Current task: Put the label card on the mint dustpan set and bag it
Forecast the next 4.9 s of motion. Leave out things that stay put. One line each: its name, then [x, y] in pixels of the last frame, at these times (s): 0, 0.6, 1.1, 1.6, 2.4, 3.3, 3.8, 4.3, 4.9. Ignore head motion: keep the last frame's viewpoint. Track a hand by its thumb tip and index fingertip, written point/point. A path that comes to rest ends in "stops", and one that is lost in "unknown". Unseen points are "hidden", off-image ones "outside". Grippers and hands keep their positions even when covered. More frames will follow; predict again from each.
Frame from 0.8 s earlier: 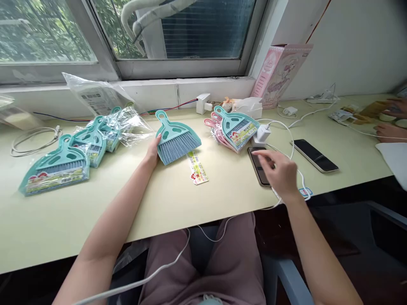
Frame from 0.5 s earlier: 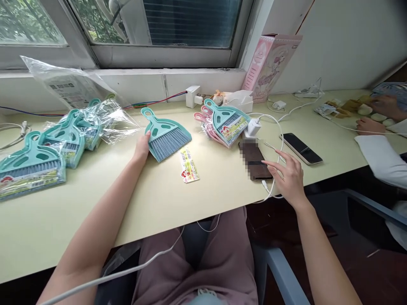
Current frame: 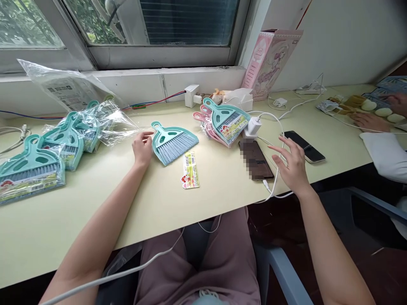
mint dustpan and brush set: [172, 142] [172, 143] [172, 143] [172, 143] [172, 143] [172, 143] [173, 142] [166, 148] [164, 139]
colorful label card: [190, 170] [190, 170] [190, 170] [190, 170] [190, 170] [190, 170] [190, 170] [190, 170] [181, 182]
left hand: [149, 138]/[154, 134] [148, 133]/[148, 131] [148, 134]/[149, 132] [149, 133]/[146, 131] [152, 136]/[149, 132] [151, 135]/[147, 130] [157, 138]/[155, 135] [156, 138]/[156, 138] [156, 143]/[150, 127]
right hand: [272, 156]/[267, 147] [260, 143]/[253, 143] [260, 143]/[252, 143] [258, 144]/[251, 143] [267, 143]/[256, 144] [273, 150]/[263, 154] [261, 151]/[252, 145] [189, 182]/[184, 178] [182, 177]/[178, 168]

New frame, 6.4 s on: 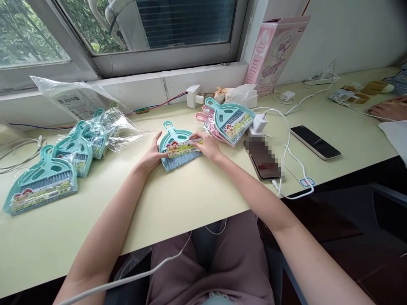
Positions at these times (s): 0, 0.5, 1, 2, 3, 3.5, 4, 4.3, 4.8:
mint dustpan and brush set: [177, 147] [179, 146] [179, 145] [176, 136] [188, 131] [191, 130] [187, 134] [176, 146] [179, 146]
colorful label card: [183, 147] [183, 150] [183, 150] [183, 139] [196, 134] [198, 131] [195, 135] [186, 142] [188, 142]
clear plastic bag: [121, 131] [121, 131] [121, 131] [121, 131] [118, 130] [162, 147] [152, 137] [148, 138] [142, 133]
left hand: [172, 154]/[162, 132] [172, 145]/[169, 133] [177, 155]/[169, 133] [174, 149]/[173, 136] [145, 144]/[142, 136] [154, 145]/[156, 144] [151, 147]/[151, 144] [143, 145]/[144, 145] [138, 138]/[140, 139]
right hand: [192, 143]/[189, 139] [193, 144]/[190, 144] [193, 144]/[190, 130] [196, 128]/[192, 129] [193, 137]/[197, 136] [197, 136]/[200, 132] [194, 138]/[197, 135] [188, 147]/[187, 145] [189, 146]/[189, 144]

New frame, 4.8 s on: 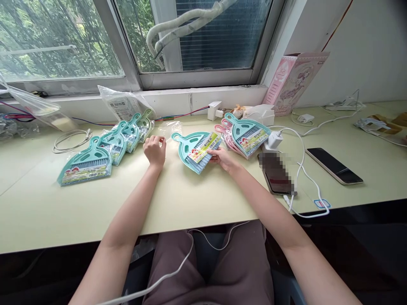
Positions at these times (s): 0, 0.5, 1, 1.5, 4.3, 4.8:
mint dustpan and brush set: [198, 150] [197, 153] [197, 153] [203, 145] [178, 166] [176, 168]
colorful label card: [204, 148] [203, 151] [203, 151] [209, 145] [190, 163] [188, 167]
clear plastic bag: [167, 136] [161, 144] [166, 139] [173, 137] hidden hidden
left hand: [164, 139]/[165, 140] [172, 140]/[166, 131] [170, 143]/[172, 141] [176, 142]/[179, 138] unknown
right hand: [206, 151]/[206, 149] [205, 154]/[203, 152] [205, 153]/[205, 152] [208, 148]/[208, 147] [192, 164]/[189, 162] [189, 167]/[186, 164]

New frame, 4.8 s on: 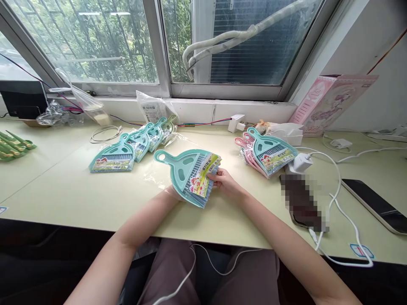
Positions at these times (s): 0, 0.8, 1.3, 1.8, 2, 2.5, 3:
mint dustpan and brush set: [193, 174] [222, 148] [226, 149] [224, 151] [225, 150] [231, 146] [226, 150]
colorful label card: [205, 175] [228, 154] [231, 154] [229, 158] [231, 157] [235, 154] [231, 158]
clear plastic bag: hidden [213, 142] [221, 144] [221, 148] [222, 147] [229, 146] [225, 151]
right hand: [206, 176]/[204, 172] [228, 159]/[231, 154] [235, 153]/[235, 151] [232, 155]/[234, 151] [233, 154]/[235, 149] [238, 152]/[241, 143] [235, 154]/[238, 148]

